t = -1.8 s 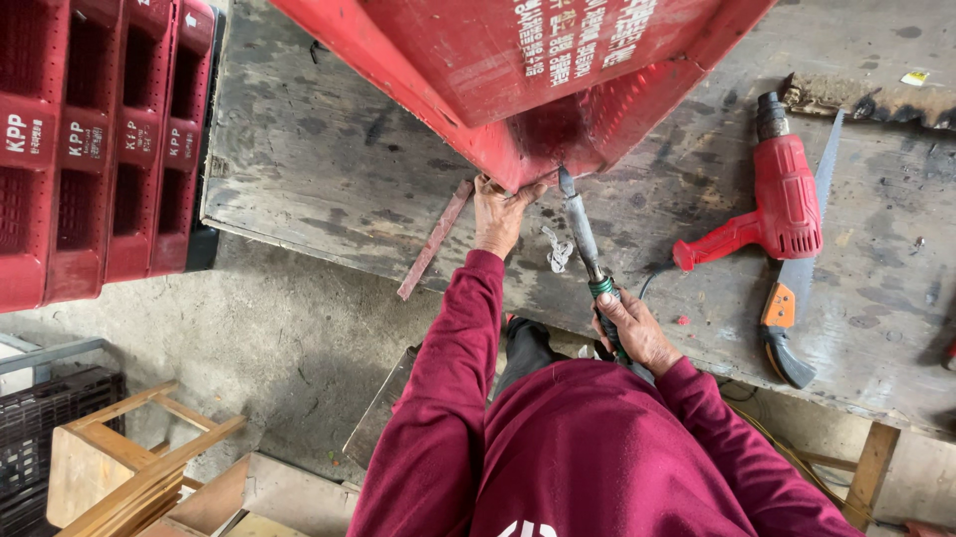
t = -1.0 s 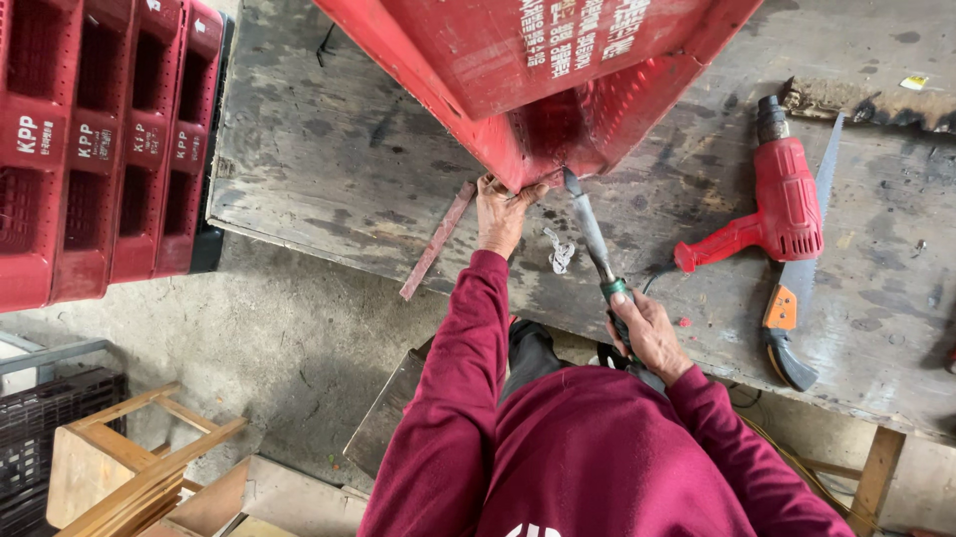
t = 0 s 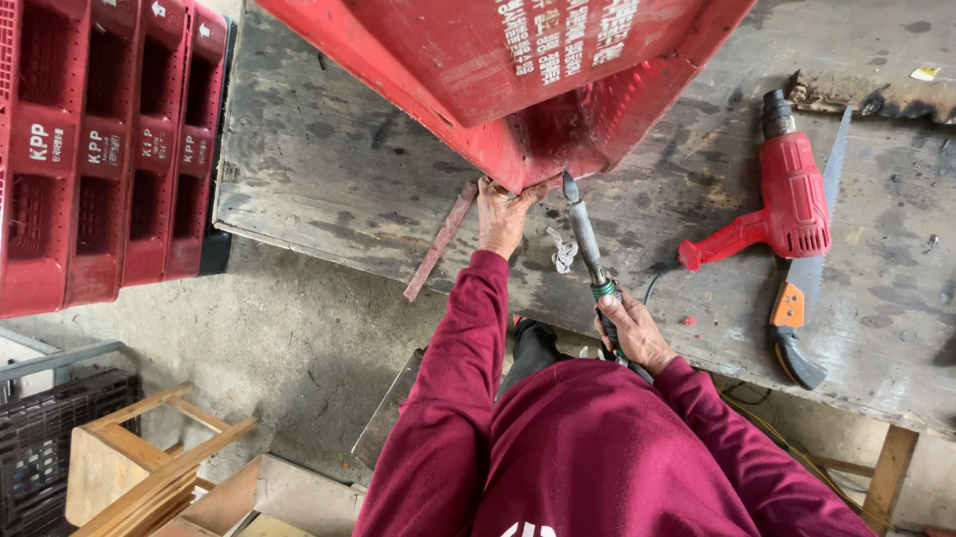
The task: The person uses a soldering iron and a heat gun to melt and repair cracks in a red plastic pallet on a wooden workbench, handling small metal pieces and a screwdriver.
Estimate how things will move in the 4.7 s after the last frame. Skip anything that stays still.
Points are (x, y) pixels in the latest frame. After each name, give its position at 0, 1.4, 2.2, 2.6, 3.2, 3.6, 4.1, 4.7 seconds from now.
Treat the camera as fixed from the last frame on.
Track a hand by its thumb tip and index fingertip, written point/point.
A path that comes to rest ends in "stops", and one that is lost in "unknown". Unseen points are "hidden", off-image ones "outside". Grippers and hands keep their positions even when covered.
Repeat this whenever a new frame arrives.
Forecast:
left hand: (548, 190)/(539, 172) (543, 184)/(523, 171) (546, 184)/(526, 175) (527, 189)/(519, 177) (530, 191)/(523, 179) stops
right hand: (605, 296)/(599, 309) (602, 292)/(596, 301) (614, 329)/(620, 305) (615, 311)/(638, 264) (588, 304)/(601, 279) (588, 305)/(604, 273) (582, 307)/(604, 275) (579, 308)/(604, 278)

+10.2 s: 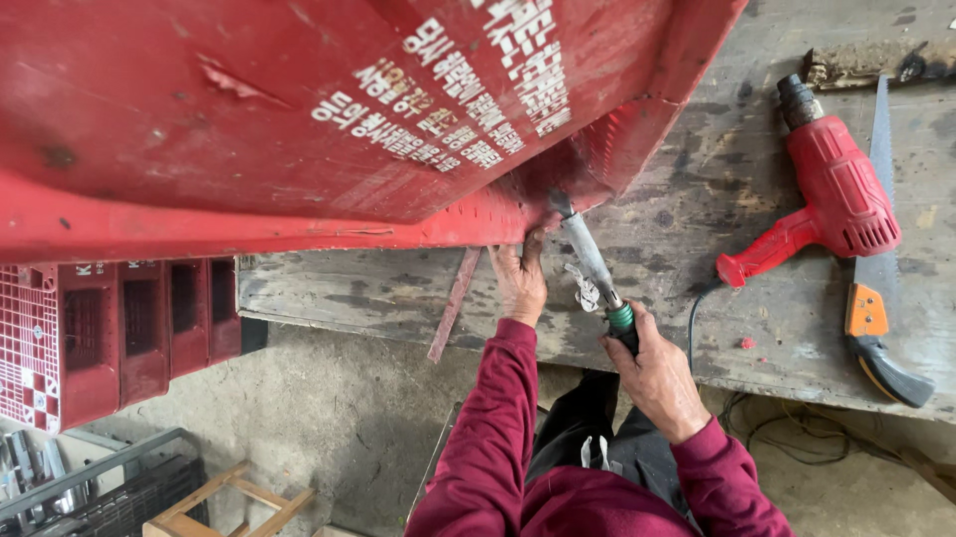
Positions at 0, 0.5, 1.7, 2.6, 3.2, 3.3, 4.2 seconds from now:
right hand: (606, 338)/(624, 298) (613, 337)/(632, 299) (607, 347)/(626, 311) (614, 338)/(635, 297) (610, 348)/(626, 313) (611, 348)/(627, 313) (624, 345)/(643, 307)

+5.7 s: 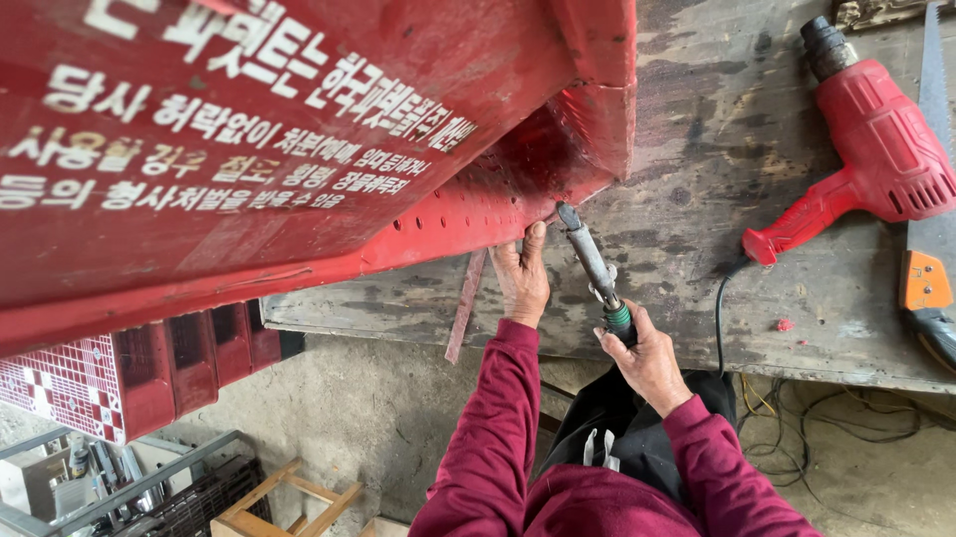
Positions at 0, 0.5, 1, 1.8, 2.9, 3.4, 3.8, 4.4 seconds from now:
soldering iron with green and black handle: (605, 291) (614, 290) (618, 285) (628, 274) (627, 280) (631, 276) (639, 262) (662, 209)
left hand: (540, 227)/(531, 216) (538, 227)/(529, 215) (536, 227)/(527, 215) (537, 230)/(527, 217) (656, 333)/(652, 320) (659, 333)/(651, 322) (552, 283)/(542, 265) (508, 218)/(501, 209)
right hand: (601, 335)/(619, 302) (610, 335)/(628, 300) (618, 332)/(638, 294) (632, 319)/(653, 278) (636, 325)/(649, 283) (637, 331)/(649, 289) (649, 313)/(663, 262) (699, 251)/(699, 191)

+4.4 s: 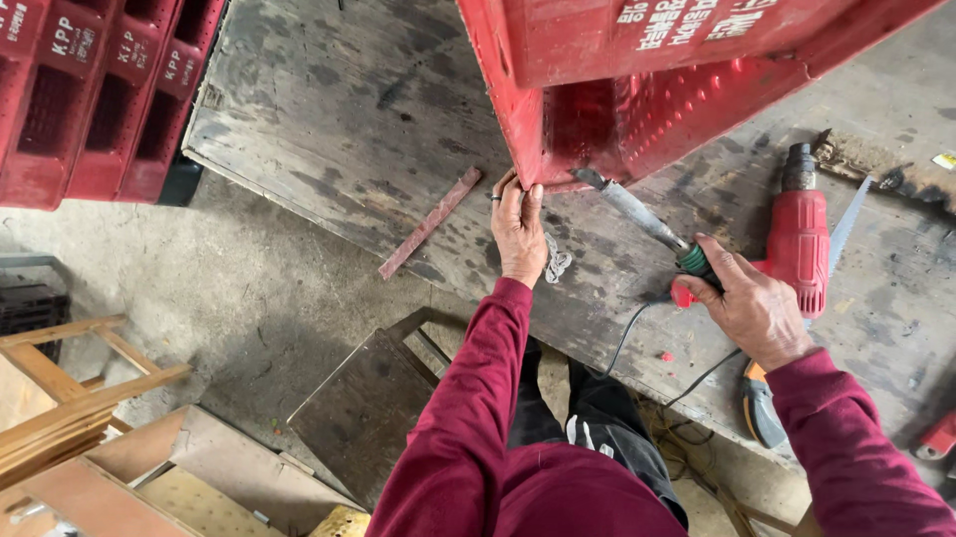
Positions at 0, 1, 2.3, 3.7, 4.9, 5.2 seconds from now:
soldering iron with green and black handle: (668, 239) (618, 270) (600, 284) (619, 275) (617, 274) (612, 280)
left hand: (537, 187)/(532, 176) (547, 190)/(543, 184) (558, 201)/(552, 192) stops
right hand: (682, 285)/(704, 237) (614, 313)/(639, 279) (585, 324)/(606, 300) (606, 327)/(642, 290) (608, 330)/(635, 293) (605, 334)/(625, 300)

